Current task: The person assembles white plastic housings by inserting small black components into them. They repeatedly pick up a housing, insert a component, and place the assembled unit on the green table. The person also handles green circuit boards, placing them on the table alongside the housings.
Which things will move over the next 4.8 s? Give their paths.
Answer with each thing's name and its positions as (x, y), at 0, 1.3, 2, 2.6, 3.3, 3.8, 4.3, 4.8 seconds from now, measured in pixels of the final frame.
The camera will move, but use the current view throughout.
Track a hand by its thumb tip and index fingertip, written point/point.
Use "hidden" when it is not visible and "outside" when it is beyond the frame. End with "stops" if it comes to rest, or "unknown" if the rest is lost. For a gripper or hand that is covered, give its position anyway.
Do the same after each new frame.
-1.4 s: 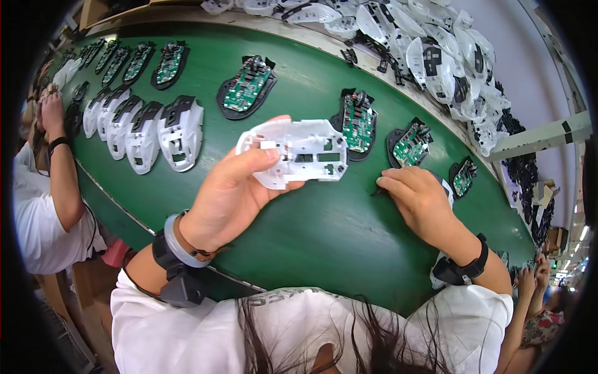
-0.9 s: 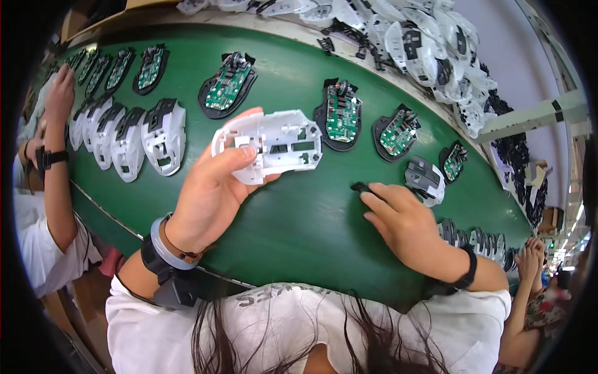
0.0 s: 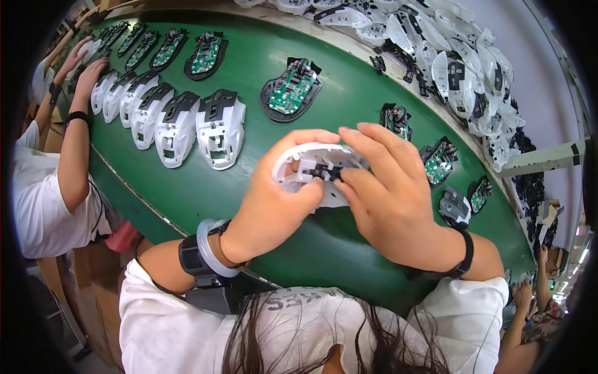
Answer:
white mouse housing: (320, 174) (315, 179) (359, 206) (403, 274) stops
white mouse housing: (221, 129) (221, 129) (221, 129) (225, 136) (309, 142) (300, 158) (301, 160) (358, 219)
small black plastic component: hidden hidden hidden (389, 41) (318, 148) (307, 159) hidden hidden
left hand: (323, 185)/(332, 141) (314, 192)/(328, 142) (319, 215)/(353, 179) (239, 170)/(243, 142) (312, 160)/(317, 103) (303, 170)/(310, 122) (303, 170)/(310, 131) (327, 260)/(381, 226)
right hand: (351, 187)/(353, 175) (340, 188)/(349, 154) (409, 188)/(402, 165) (401, 69)/(407, 67) (345, 163)/(354, 151) (347, 186)/(340, 165) (314, 191)/(286, 158) (404, 98)/(403, 76)

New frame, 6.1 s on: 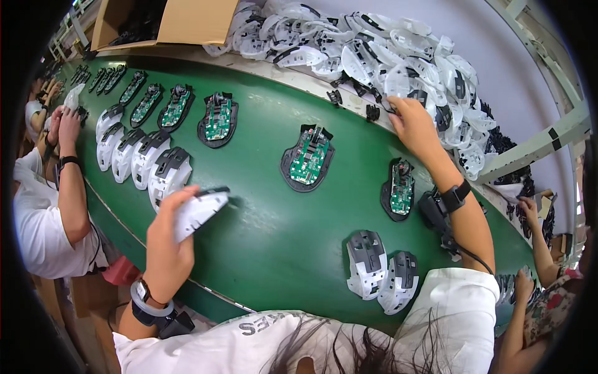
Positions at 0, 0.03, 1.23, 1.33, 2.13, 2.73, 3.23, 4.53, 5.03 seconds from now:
white mouse housing: (199, 211) (207, 215) (271, 203) (273, 205) (260, 180) (251, 190) (244, 192) (284, 277) (284, 277)
white mouse housing: (169, 178) (169, 178) (169, 178) (169, 178) (169, 178) (169, 178) (169, 178) (169, 184) (198, 157)
small black plastic component: hidden hidden (336, 72) (334, 79) (274, 179) (255, 189) (248, 189) hidden hidden
left hand: (180, 233)/(192, 194) (185, 233)/(198, 196) (260, 217)/(279, 186) (263, 218)/(281, 188) (256, 174)/(274, 148) (256, 198)/(262, 161) (241, 201)/(251, 160) (178, 211)/(180, 185) (192, 150)/(229, 131)
right hand: (389, 117)/(390, 101) (393, 119)/(393, 100) (343, 91)/(343, 81) (345, 84)/(341, 73) (296, 189)/(285, 173) (285, 205)/(261, 181) (268, 199)/(254, 135) (344, 84)/(341, 82) (241, 167)/(237, 150)

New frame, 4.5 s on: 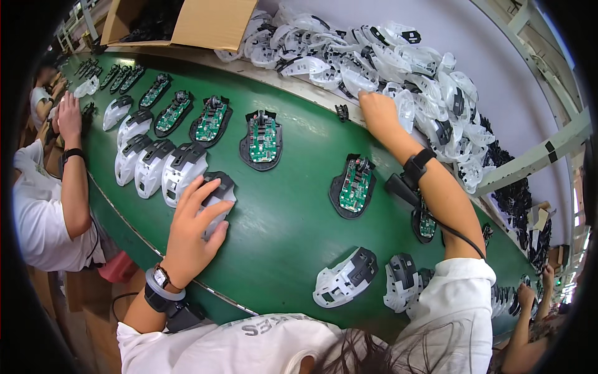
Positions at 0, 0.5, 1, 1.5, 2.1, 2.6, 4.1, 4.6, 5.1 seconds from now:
white mouse housing: (217, 201) (277, 186) (267, 198) (257, 204) (253, 199) (247, 218) (307, 298) stops
white mouse housing: (183, 173) (183, 173) (183, 173) (183, 173) (183, 173) (183, 173) (289, 205) (271, 216) (263, 215)
small black plastic component: hidden (300, 193) (289, 203) (265, 203) (268, 200) hidden hidden hidden hidden
small black plastic component: hidden hidden hidden hidden hidden hidden (343, 279) (341, 272) (281, 217)
left hand: (219, 226)/(224, 201) (266, 177)/(289, 155) (275, 208)/(284, 164) (277, 213)/(281, 173) (259, 212)/(276, 174) (247, 227)/(256, 204) (261, 181)/(303, 179) (258, 198)/(289, 188) (257, 208)/(282, 179)
right hand: (369, 106)/(365, 103) (309, 193)/(305, 177) (308, 212)/(302, 195) (293, 222)/(274, 202) (285, 208)/(279, 152) (338, 216)/(320, 204) (361, 296)/(363, 296) (364, 284)/(355, 284) (306, 236)/(301, 225)

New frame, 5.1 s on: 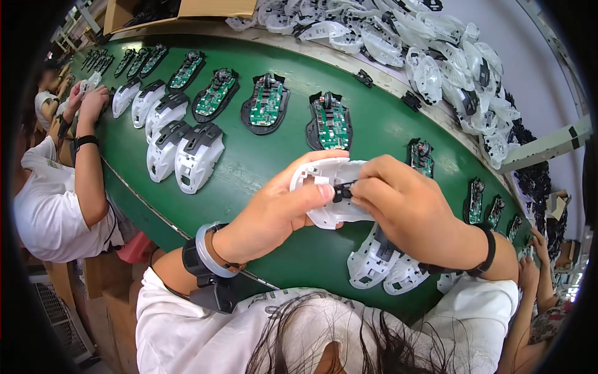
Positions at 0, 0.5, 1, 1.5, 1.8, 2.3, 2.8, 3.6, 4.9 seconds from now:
white mouse housing: (332, 192) (310, 188) (298, 187) (293, 209) (329, 240) stops
white mouse housing: (199, 157) (199, 157) (199, 157) (199, 157) (199, 157) (199, 165) (161, 179) (266, 141) (263, 160)
small black plastic component: (343, 192) (318, 187) (311, 189) hidden hidden hidden hidden hidden hidden
small black plastic component: hidden hidden hidden hidden hidden hidden hidden (286, 139) (249, 152)
left hand: (331, 187)/(340, 156) (317, 205)/(327, 155) (308, 195)/(316, 159) (290, 219)/(307, 192) (310, 263)/(341, 209) (209, 194)/(210, 150) (137, 171)/(165, 152) (252, 136)/(272, 108) (256, 169)/(275, 120)
right hand: (366, 208)/(364, 199) (341, 211)/(336, 198) (328, 205)/(313, 182) (367, 201)/(354, 179) (383, 93)/(376, 78) (362, 51)/(369, 43) (370, 72)/(371, 66) (331, 150)/(319, 136) (272, 174)/(241, 131)

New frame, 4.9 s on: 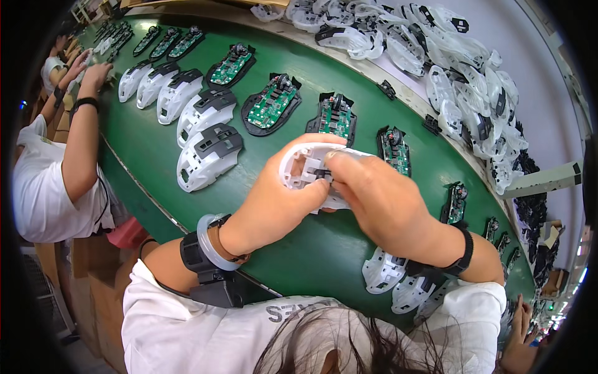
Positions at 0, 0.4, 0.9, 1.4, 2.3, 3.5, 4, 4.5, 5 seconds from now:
white mouse housing: (320, 175) (315, 177) (326, 224) (378, 269) stops
bunch of small black components: hidden hidden hidden hidden (527, 224) (544, 237) (419, 76) (396, 70) (396, 70)
left hand: (322, 187)/(341, 142) (315, 187)/(337, 148) (320, 249)/(352, 214) (330, 254)/(348, 214) (307, 235)/(316, 216) (314, 255)/(336, 231) (343, 268)/(365, 246) (317, 258)/(336, 249) (285, 227)/(306, 220)
right hand: (336, 193)/(324, 156) (337, 205)/(326, 171) (406, 168)/(400, 144) (419, 141)/(418, 134) (525, 211)/(529, 224) (547, 224)/(549, 219) (412, 79)/(413, 71) (425, 86)/(424, 76) (395, 96)/(390, 82)

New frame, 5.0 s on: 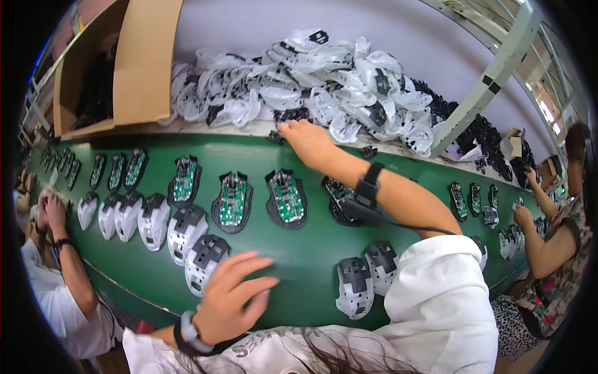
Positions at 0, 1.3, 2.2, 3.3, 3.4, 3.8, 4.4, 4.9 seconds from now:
white mouse housing: (205, 264) (226, 243) (234, 240) (304, 275) (312, 287) stops
white mouse housing: (187, 234) (187, 234) (187, 234) (187, 234) (187, 234) (187, 234) (162, 243) (226, 228)
small black plastic component: hidden (325, 187) (236, 239) hidden hidden hidden hidden hidden
small black plastic component: hidden hidden hidden hidden hidden hidden (285, 137) (235, 223)
left hand: (257, 292)/(267, 279) (204, 231)/(239, 220) (243, 249)/(234, 213) (301, 322)/(320, 288) (304, 336)/(322, 299) (229, 292)/(227, 257) (137, 238)/(159, 214) (230, 234)/(228, 201)
right hand: (296, 139)/(286, 131) (329, 185)/(323, 174) (260, 238)/(245, 230) (311, 149)/(303, 141) (306, 150)/(299, 144) (401, 72)/(398, 52) (285, 139)/(278, 127) (259, 224)/(251, 216)

